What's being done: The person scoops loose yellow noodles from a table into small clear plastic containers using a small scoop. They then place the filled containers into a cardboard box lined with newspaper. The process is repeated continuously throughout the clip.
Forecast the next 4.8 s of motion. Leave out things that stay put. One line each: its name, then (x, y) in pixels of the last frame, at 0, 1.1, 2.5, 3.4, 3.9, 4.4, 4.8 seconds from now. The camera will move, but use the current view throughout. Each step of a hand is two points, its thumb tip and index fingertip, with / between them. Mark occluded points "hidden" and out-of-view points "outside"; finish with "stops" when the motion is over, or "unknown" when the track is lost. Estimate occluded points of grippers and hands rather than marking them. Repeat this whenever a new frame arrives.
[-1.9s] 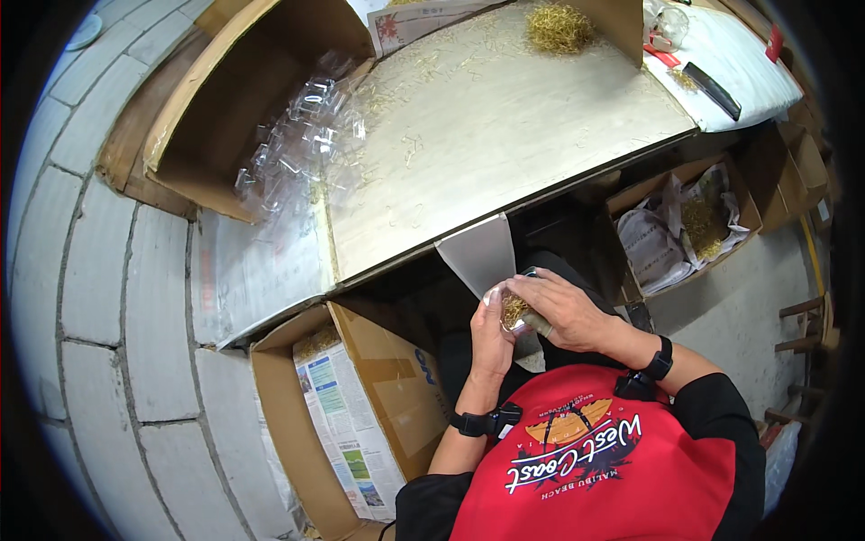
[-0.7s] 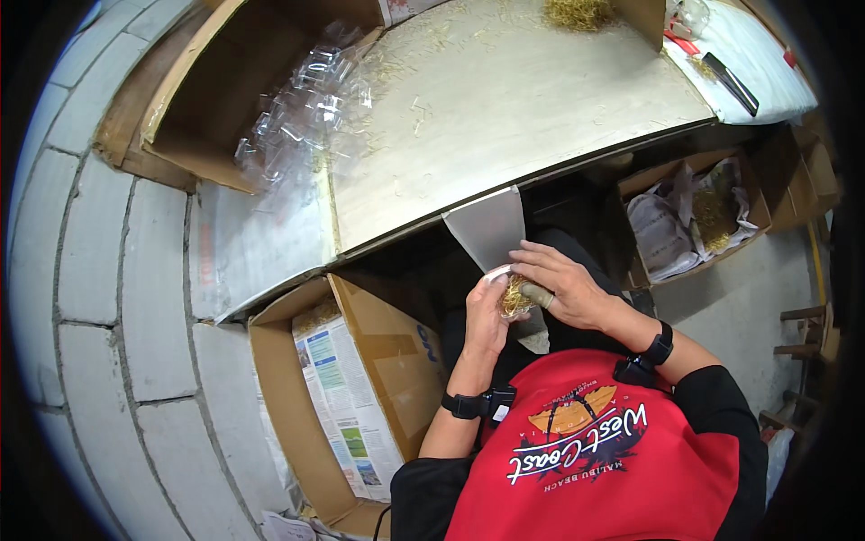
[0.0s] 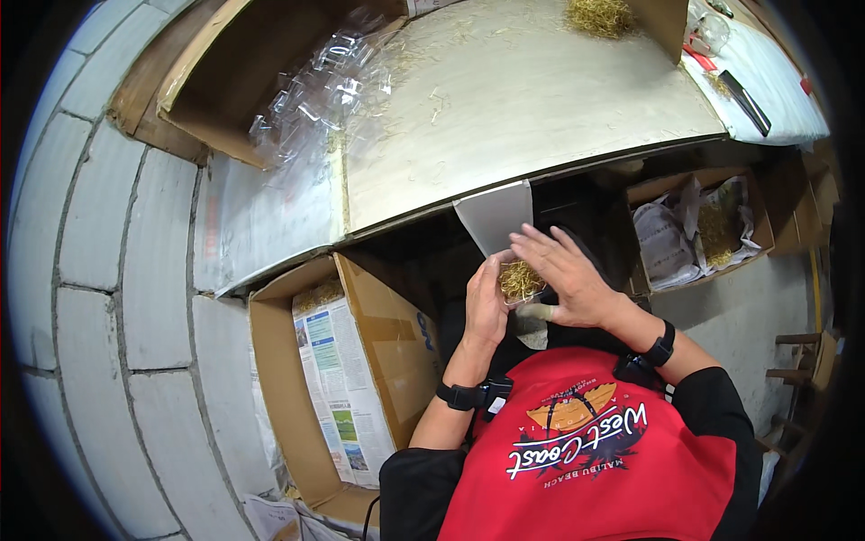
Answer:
small clear plastic container: (520, 281) (494, 306) (483, 292) (379, 296) (361, 320) hidden hidden
left hand: (491, 258)/(512, 251) (469, 293)/(486, 289) (467, 273)/(477, 266) (336, 292)/(364, 280) (345, 327)/(348, 321) (370, 329)/(364, 321) (304, 322)/(301, 317)
right hand: (526, 309)/(517, 247) (442, 123)/(437, 105) (517, 304)/(497, 280) (445, 331)/(397, 316) (509, 265)/(479, 246) (498, 215)/(466, 193) (514, 16)/(531, 7)

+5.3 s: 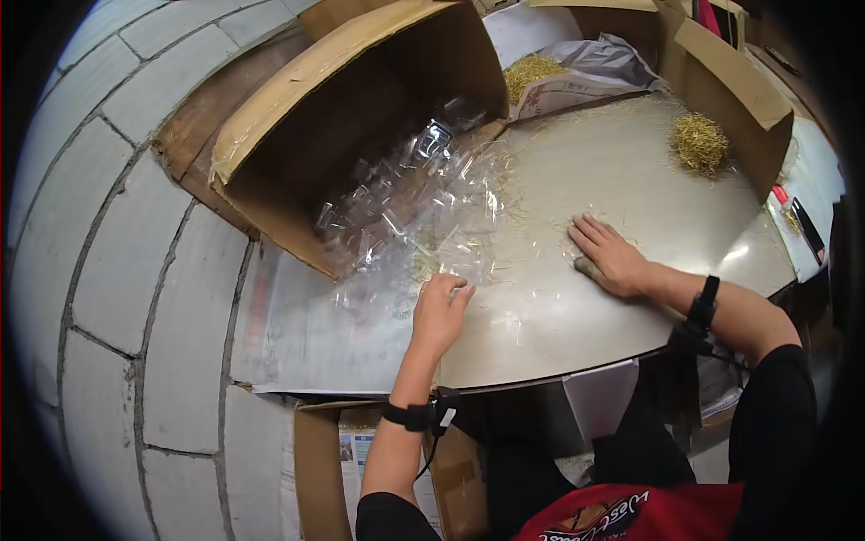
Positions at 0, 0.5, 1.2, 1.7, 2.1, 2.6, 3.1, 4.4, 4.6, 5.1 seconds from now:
small clear plastic container: (459, 266) (469, 291) (549, 434) (585, 441) (594, 432) (590, 444) (573, 446) (580, 442) (588, 438) (586, 459)
left hand: (466, 290)/(462, 287) (460, 307)/(460, 299) (531, 417)/(544, 410) (570, 413)/(586, 409) (566, 416)/(587, 408) (571, 418)/(593, 417) (563, 427)/(572, 428) (569, 420)/(578, 418) (569, 412)/(586, 410) (576, 445)/(587, 442)
right hand: (579, 263)/(574, 228) (579, 281)/(578, 253) (631, 258)/(635, 243) (570, 352)/(573, 320) (619, 432)/(604, 416) (593, 339)/(580, 324) (542, 266)/(525, 246) (556, 343)/(544, 317) (576, 400)/(566, 376) (624, 455)/(618, 439)

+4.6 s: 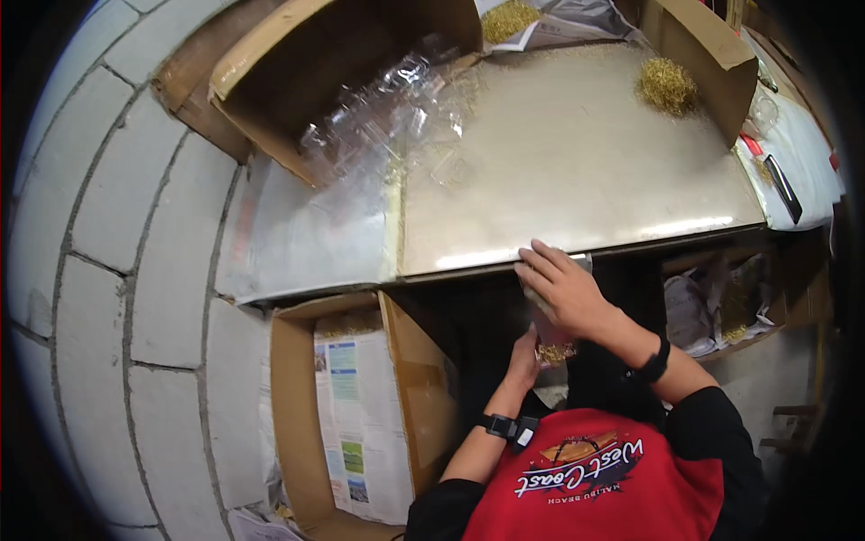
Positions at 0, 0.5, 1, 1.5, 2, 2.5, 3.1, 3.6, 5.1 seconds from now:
small clear plastic container: (554, 352) (549, 367) (543, 349) (548, 342) (557, 346) (553, 340) (379, 327) (384, 348) hidden
left hand: (534, 322)/(552, 323) (540, 352)/(551, 351) (532, 329)/(548, 329) (541, 329)/(548, 322) (549, 330)/(561, 328) (542, 327)/(557, 317) (336, 317)/(361, 313) (368, 355)/(373, 353) (431, 183)/(422, 185)
right hand: (534, 293)/(523, 267) (586, 359)/(579, 340) (577, 365)/(566, 337) (593, 343)/(592, 314) (588, 338)/(589, 324) (572, 368)/(564, 336) (602, 335)/(591, 313) (566, 333)/(545, 318) (523, 135)/(511, 119)

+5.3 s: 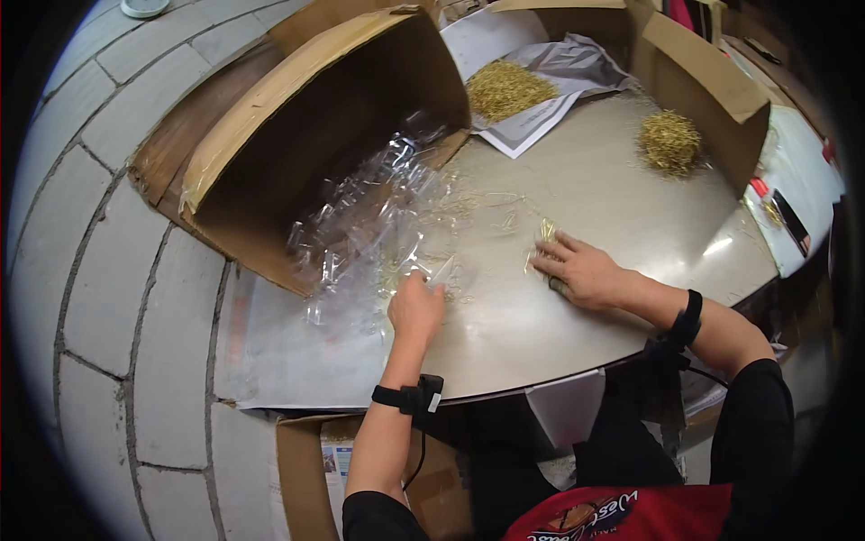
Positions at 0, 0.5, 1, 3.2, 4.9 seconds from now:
small clear plastic container: (435, 275) (466, 281) (485, 383) (559, 451) (565, 442)
left hand: (436, 283)/(421, 280) (447, 284)/(435, 295) (465, 381)/(462, 363) (548, 437)/(555, 430) (541, 421)/(560, 417)
right hand: (553, 282)/(537, 259) (517, 261)/(523, 228) (501, 312)/(491, 287) (532, 334)/(515, 319) (551, 402)/(538, 380)

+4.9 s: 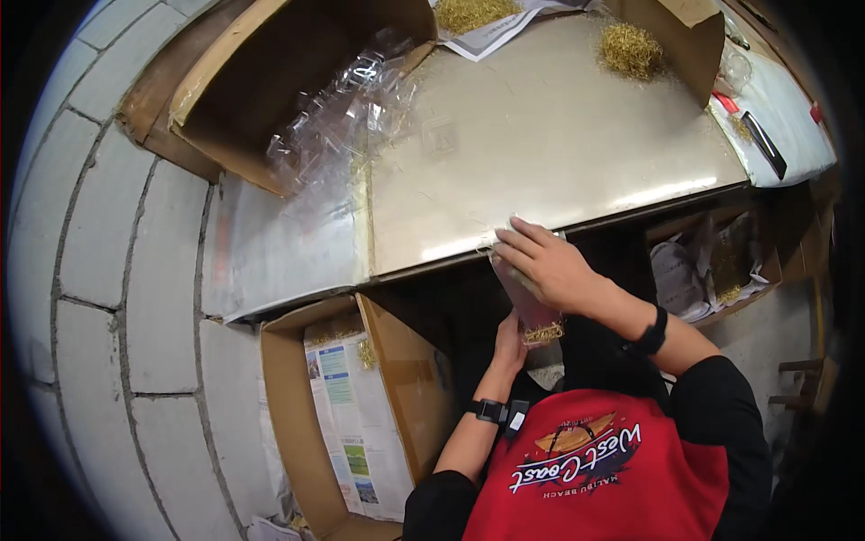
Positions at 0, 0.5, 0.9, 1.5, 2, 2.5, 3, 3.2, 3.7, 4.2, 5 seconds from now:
small clear plastic container: (542, 331) (541, 352) (525, 341) (534, 342) (534, 344) (537, 338) (538, 338) (539, 341) (534, 333) (536, 341) (530, 330)
left hand: (517, 307)/(536, 305) (522, 333)/(538, 333) (500, 315)/(522, 310) (511, 310)/(530, 306) (504, 310)/(539, 309) (509, 313)/(533, 309) (513, 325)/(532, 302) (527, 329)/(538, 306) (508, 318)/(523, 309) (523, 321)/(533, 310) (501, 310)/(522, 304)
right hand: (519, 270)/(504, 246) (579, 334)/(566, 319) (539, 368)/(525, 337) (544, 355)/(531, 323) (553, 349)/(531, 326) (546, 343)/(540, 295) (533, 360)/(528, 308) (538, 362)/(530, 310) (574, 353)/(567, 309) (548, 347)/(534, 317) (550, 355)/(536, 321)

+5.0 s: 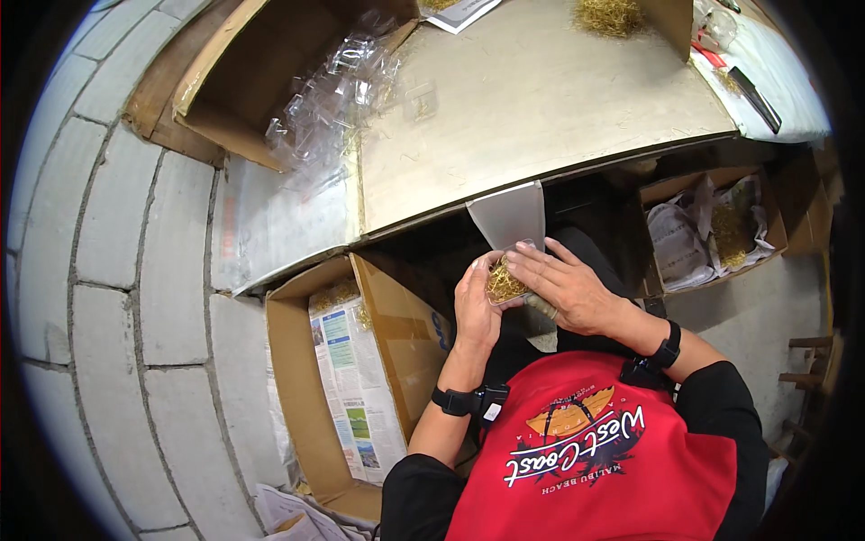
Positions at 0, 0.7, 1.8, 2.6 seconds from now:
small clear plastic container: (508, 279) (499, 260) (451, 279) (350, 322)
left hand: (480, 260)/(501, 255) (468, 242)/(483, 235) (406, 270)/(435, 258) (334, 333)/(336, 327)
right hand: (530, 303)/(511, 267) (556, 249)/(547, 217) (465, 247)/(461, 245) (571, 241)/(562, 237)

